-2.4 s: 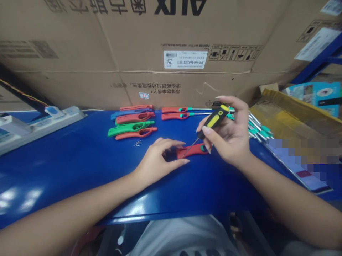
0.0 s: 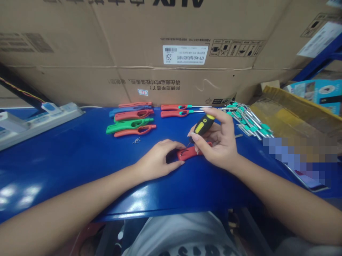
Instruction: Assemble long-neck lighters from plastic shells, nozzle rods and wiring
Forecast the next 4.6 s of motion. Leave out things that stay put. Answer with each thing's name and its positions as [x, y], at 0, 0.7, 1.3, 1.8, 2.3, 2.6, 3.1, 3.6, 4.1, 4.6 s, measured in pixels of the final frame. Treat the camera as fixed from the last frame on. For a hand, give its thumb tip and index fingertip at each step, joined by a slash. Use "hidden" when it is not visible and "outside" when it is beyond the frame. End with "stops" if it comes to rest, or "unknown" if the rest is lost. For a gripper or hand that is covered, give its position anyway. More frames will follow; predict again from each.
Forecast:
black and yellow screwdriver: [201, 129] [199, 133] [186, 134] [191, 130] [190, 132] [189, 133] [197, 139] [188, 134] [198, 136] [191, 130]
right hand: [193, 140]/[204, 111] [190, 143]/[199, 116] [176, 141]/[176, 120] [199, 121]/[183, 108] [191, 131]/[183, 116] [194, 129]/[180, 118] [199, 135]/[187, 122] [196, 132]/[180, 118] [188, 142]/[185, 127] [200, 122]/[181, 106]

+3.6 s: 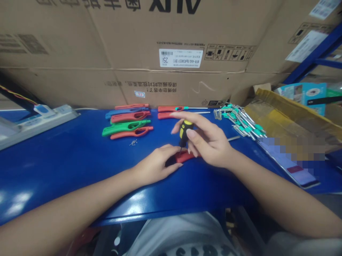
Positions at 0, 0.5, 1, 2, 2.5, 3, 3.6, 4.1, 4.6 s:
black and yellow screwdriver: [184, 135] [193, 137] [187, 131] [188, 133] [188, 132] [192, 139] [186, 136] [186, 137] [186, 140]
right hand: [192, 133]/[176, 119] [184, 143]/[181, 128] [195, 124]/[177, 108] [186, 134]/[176, 118] [187, 133]/[176, 116] [182, 147]/[179, 133] [190, 131]/[173, 121] [188, 137]/[173, 125] [183, 141]/[173, 130]

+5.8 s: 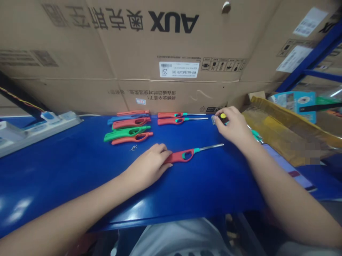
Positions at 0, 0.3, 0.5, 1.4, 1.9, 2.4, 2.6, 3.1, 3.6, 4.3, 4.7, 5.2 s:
red long-neck lighter: [183, 156] [174, 141] [167, 118] [174, 113] [178, 112] stops
black and yellow screwdriver: [223, 118] [220, 123] [220, 124] [218, 128] [220, 128] stops
green lighter shell half: [122, 134] [122, 134] [122, 134] [122, 134] [122, 134] [122, 134] [122, 134] [122, 134] [127, 132] [183, 153] [181, 142] [179, 146]
green lighter shell half: hidden hidden hidden hidden hidden hidden hidden hidden [127, 135] [181, 155] [179, 149] [182, 162]
left hand: [171, 163]/[173, 156] [161, 144]/[164, 141] [158, 123]/[158, 122] [166, 114]/[167, 114] [174, 119]/[173, 118] [178, 125]/[179, 115] [179, 126]/[179, 116] [143, 125]/[140, 121] [116, 138]/[120, 133] [172, 158]/[178, 149] [170, 156]/[174, 136] [171, 153]/[174, 137]
right hand: [216, 118]/[215, 117] [218, 127]/[215, 123] [218, 127]/[213, 123] [214, 130]/[212, 127] [202, 133]/[199, 126] [198, 135]/[192, 129] [198, 135]/[191, 129] [199, 133]/[194, 130] [195, 138]/[190, 136] [190, 162]/[194, 158] [194, 136]/[193, 140] [190, 156]/[199, 152]

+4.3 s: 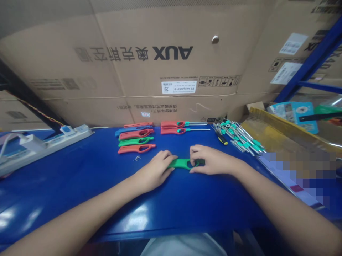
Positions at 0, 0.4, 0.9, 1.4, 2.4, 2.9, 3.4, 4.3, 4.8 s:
green lighter shell half: [182, 164] [180, 153] stops
green lighter shell half: [182, 166] [180, 159] [183, 173] [182, 170] stops
left hand: [173, 168]/[180, 160] [172, 166]/[175, 147] [173, 163]/[175, 148] [172, 168]/[177, 164] [167, 165]/[171, 163] stops
right hand: [191, 173]/[195, 168] [194, 147]/[194, 150] [191, 166]/[200, 163] [191, 164]/[193, 163] [228, 135]/[228, 134] [230, 130]/[231, 131] [235, 126]/[235, 124] [238, 122]/[239, 121] [232, 132]/[233, 131]

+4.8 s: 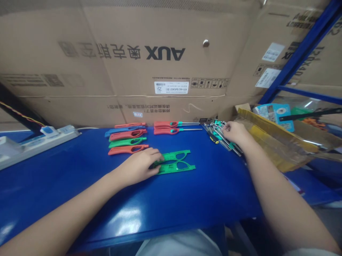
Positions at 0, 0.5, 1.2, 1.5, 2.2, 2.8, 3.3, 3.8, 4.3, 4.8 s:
metal nozzle rod with wire: [227, 129] [225, 124] [194, 142] [192, 146] [190, 152] [190, 151] [190, 149] [190, 160] [190, 167] [190, 169]
left hand: [159, 165]/[164, 163] [159, 165]/[164, 163] [155, 166]/[161, 163] [166, 162]/[163, 149] [163, 158]/[164, 154] [164, 163]/[167, 151] [163, 159]/[166, 151] [164, 159]/[169, 153] [166, 163]/[169, 162] [166, 166]/[170, 166]
right hand: [223, 131]/[223, 131] [223, 125]/[222, 125] [192, 145]/[194, 145] [190, 150]/[192, 149] [190, 154]/[190, 154] [190, 154]/[189, 154] [193, 153]/[192, 150] [192, 164]/[191, 163] [194, 169]/[190, 169] [195, 170]/[194, 172]

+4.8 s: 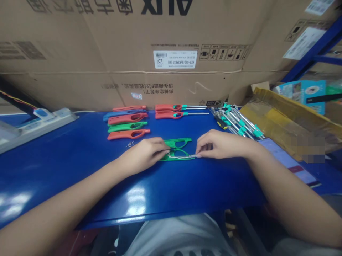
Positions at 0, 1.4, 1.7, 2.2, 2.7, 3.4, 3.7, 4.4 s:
metal nozzle rod with wire: [194, 156] [188, 157] [185, 158] [183, 158] [183, 158] [183, 158] [184, 158] [185, 154]
left hand: [168, 152]/[173, 152] [169, 153]/[174, 151] [169, 153]/[175, 152] [167, 151]/[171, 152] [165, 153]/[168, 155] [164, 160]/[168, 154] [162, 158]/[168, 153] [170, 158]/[177, 153]
right hand: [199, 157]/[198, 159] [189, 156]/[184, 153] [184, 158]/[184, 156] [184, 159]/[189, 157] [185, 160]/[188, 157] [185, 159]/[188, 158] [186, 158]/[190, 159] [184, 152]/[183, 153]

